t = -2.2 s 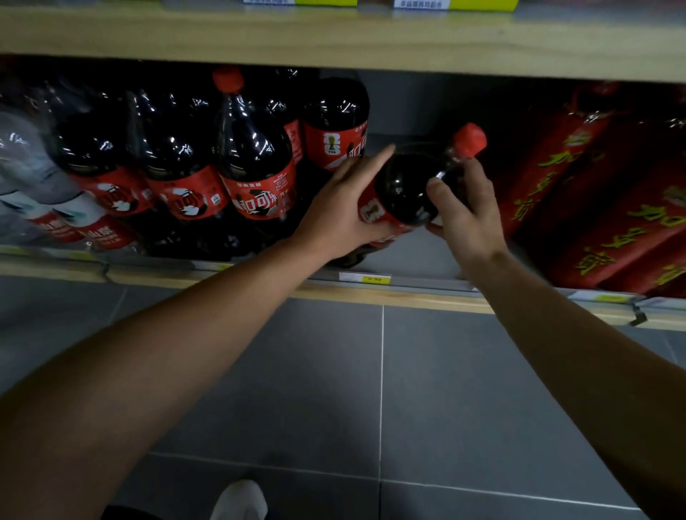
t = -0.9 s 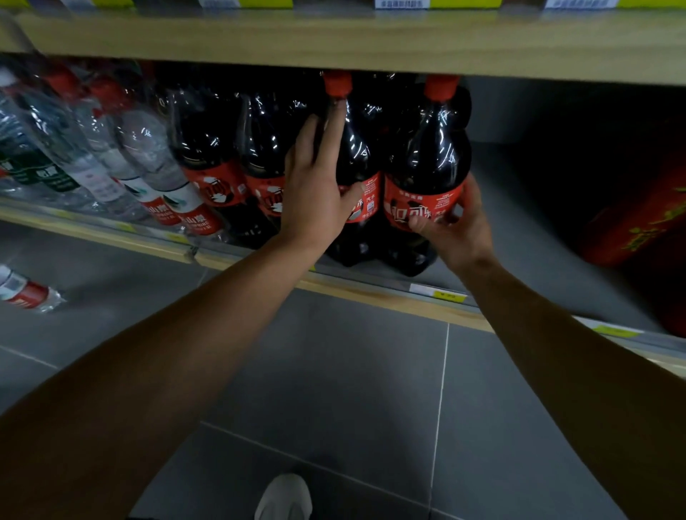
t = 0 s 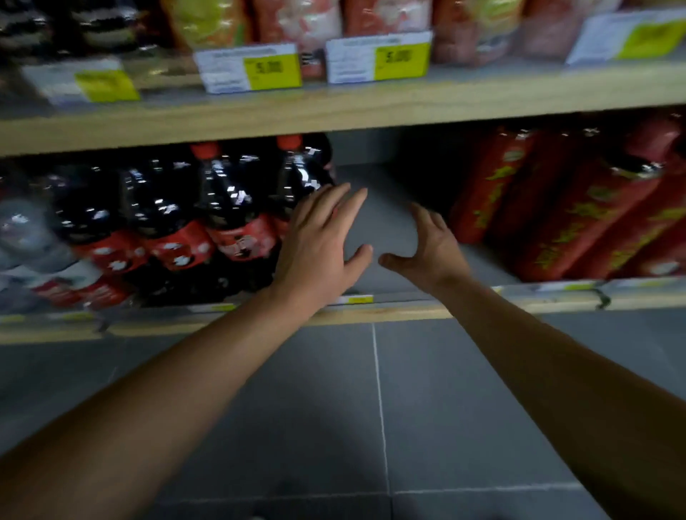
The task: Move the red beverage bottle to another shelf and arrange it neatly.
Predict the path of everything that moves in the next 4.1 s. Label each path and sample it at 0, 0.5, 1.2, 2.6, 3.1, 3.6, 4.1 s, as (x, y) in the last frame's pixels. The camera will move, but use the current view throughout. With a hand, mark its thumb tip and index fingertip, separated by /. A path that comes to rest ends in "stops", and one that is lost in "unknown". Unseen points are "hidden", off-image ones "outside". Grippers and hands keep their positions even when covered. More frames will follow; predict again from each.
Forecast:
left hand: (366, 242)/(355, 191) outside unknown
right hand: (379, 256)/(409, 202) outside unknown

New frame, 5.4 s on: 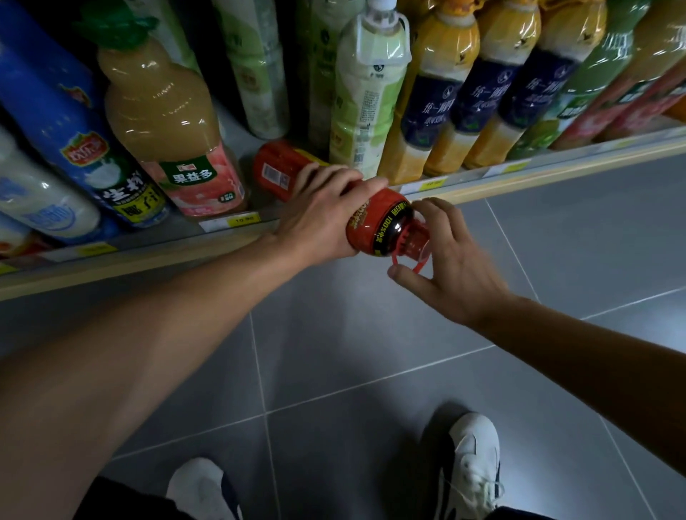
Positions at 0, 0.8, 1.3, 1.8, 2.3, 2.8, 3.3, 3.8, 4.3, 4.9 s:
red herbal tea bottle: (338, 201) (341, 203) (354, 248) hidden hidden hidden hidden hidden hidden outside
left hand: (364, 245)/(378, 179) (349, 236)/(370, 176) (395, 288)/(397, 188) unknown
right hand: (387, 269)/(413, 202) (398, 252)/(414, 193) (470, 252)/(524, 161) unknown

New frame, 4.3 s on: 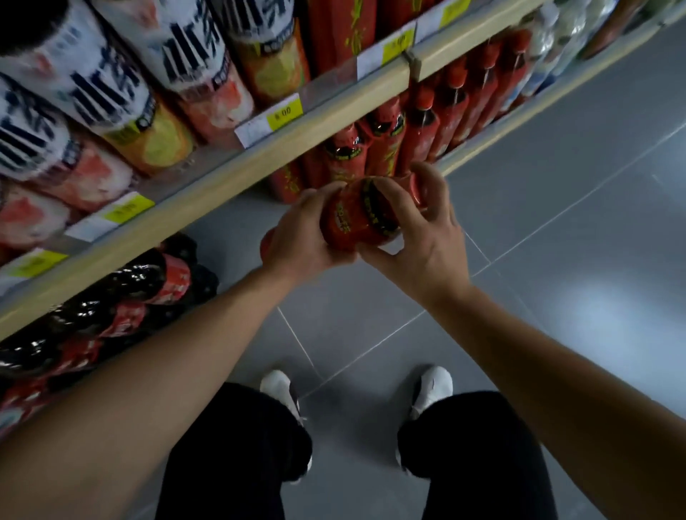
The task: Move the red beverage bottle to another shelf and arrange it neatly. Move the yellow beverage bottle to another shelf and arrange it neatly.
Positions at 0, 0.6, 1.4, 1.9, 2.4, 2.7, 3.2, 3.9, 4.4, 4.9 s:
red herbal tea bottle: (338, 220) (320, 210) (310, 203) (307, 195) (310, 193) (316, 195) (316, 195) hidden hidden hidden
left hand: (359, 254)/(342, 189) (332, 234)/(311, 188) (325, 216)/(295, 164) (319, 194)/(292, 157) (321, 197)/(286, 159) (325, 241)/(295, 205) outside outside outside outside
right hand: (360, 246)/(378, 181) (348, 211)/(336, 185) (306, 187)/(298, 164) (309, 182)/(304, 148) (319, 185)/(317, 149) (373, 216)/(385, 180) outside unknown

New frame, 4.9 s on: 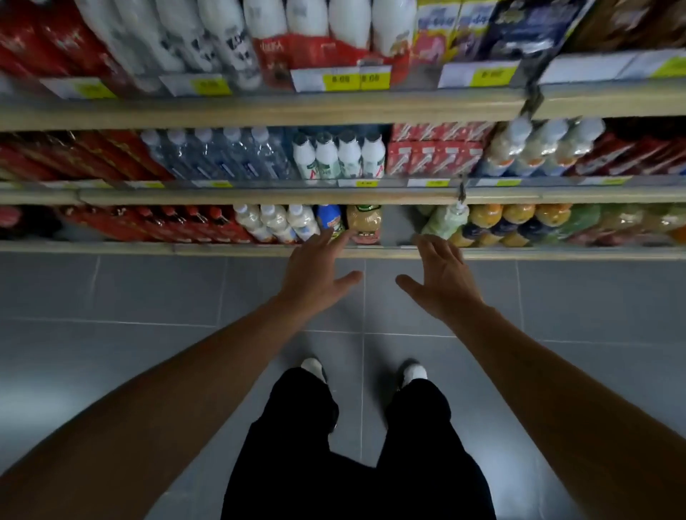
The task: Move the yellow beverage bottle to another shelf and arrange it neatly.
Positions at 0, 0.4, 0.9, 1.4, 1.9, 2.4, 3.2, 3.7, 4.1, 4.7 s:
yellow peach juice bottle with green cap: (364, 223) (364, 223) (365, 221) (369, 227) (404, 232) (412, 237) (402, 237) (404, 268) (413, 283) (469, 302)
left hand: (361, 274)/(348, 231) (350, 256)/(338, 228) (347, 248)/(337, 223) (367, 255)/(355, 224) (390, 257)/(401, 213) (395, 258)/(416, 225) (399, 264)/(401, 228) (405, 293)/(402, 263) (416, 307)/(414, 275) (472, 327)/(476, 292)
right hand: (397, 276)/(417, 232) (372, 250)/(383, 225) (348, 211)/(354, 184) (371, 239)/(367, 225) (421, 256)/(426, 247) (429, 262)/(435, 254) (426, 261)/(435, 251) (413, 280)/(427, 266) (426, 279)/(444, 276) (469, 315)/(508, 303)

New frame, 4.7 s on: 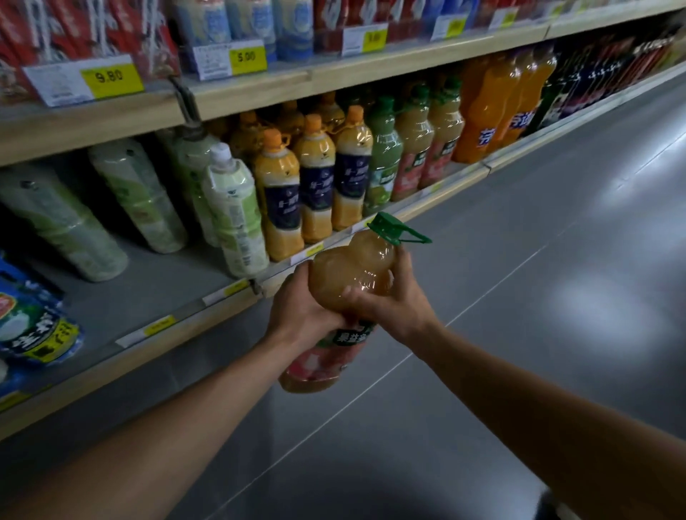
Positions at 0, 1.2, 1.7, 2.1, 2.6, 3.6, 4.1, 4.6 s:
yellow peach juice bottle with green cap: (341, 300) (589, 91) (535, 102) (513, 110) (495, 123) (480, 115) stops
left hand: (361, 316)/(329, 262) (597, 115)/(560, 79) (533, 126)/(512, 91) (513, 134)/(487, 97) (499, 146)/(465, 112) (474, 126)/(462, 105) stops
right hand: (335, 288)/(381, 241) (605, 87)/(615, 71) (538, 115)/(557, 87) (517, 125)/(533, 94) (501, 139)/(512, 108) (485, 102)/(483, 84) (487, 122)/(485, 100) (487, 120)/(485, 97)

